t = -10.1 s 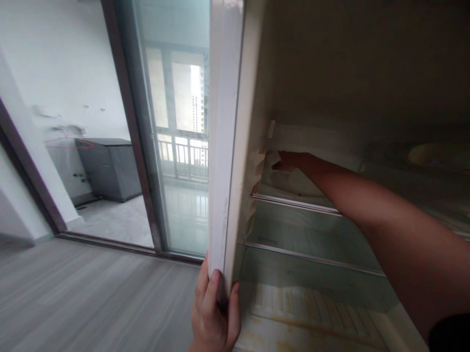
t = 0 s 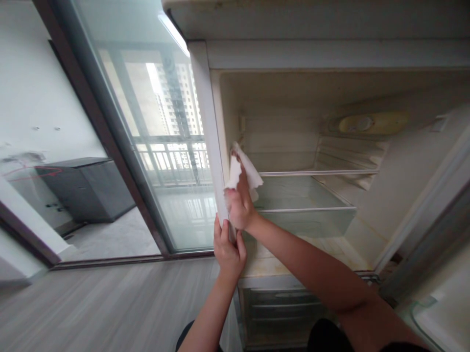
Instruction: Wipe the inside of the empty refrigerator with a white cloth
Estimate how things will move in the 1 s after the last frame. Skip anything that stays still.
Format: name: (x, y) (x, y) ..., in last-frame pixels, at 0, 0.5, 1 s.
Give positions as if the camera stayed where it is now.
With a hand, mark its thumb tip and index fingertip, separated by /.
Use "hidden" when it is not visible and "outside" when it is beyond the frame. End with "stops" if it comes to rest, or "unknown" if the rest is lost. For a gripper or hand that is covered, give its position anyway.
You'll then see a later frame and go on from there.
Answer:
white cloth: (245, 172) (248, 179) (252, 184)

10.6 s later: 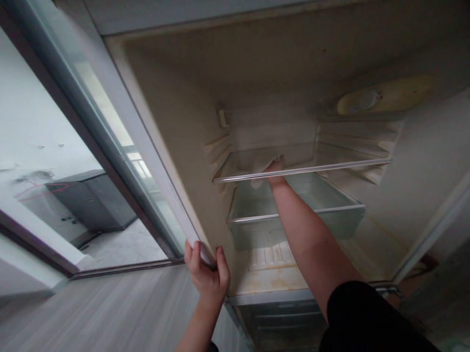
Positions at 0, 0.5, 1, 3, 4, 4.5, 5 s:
white cloth: hidden hidden (299, 172) hidden (282, 312) (247, 275) (210, 235)
left hand: (220, 250)/(195, 246) (221, 250)/(197, 246) (222, 251)/(197, 244) (221, 251)/(198, 243) outside/(302, 308) (238, 282)/(220, 276) (233, 280)/(230, 278)

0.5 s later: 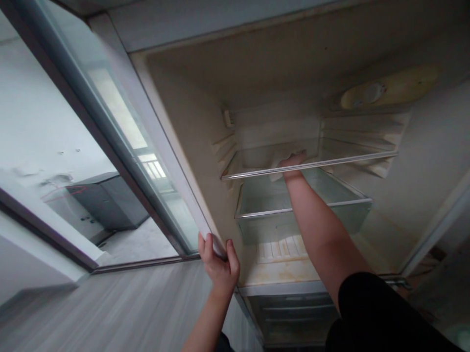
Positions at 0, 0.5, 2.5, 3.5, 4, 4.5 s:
white cloth: hidden (304, 168) hidden (290, 301) (256, 265) (220, 228)
left hand: (230, 243)/(209, 238) (231, 243)/(209, 236) (231, 243)/(210, 236) (313, 347)/(309, 297) (247, 273)/(230, 266) (242, 273)/(239, 271)

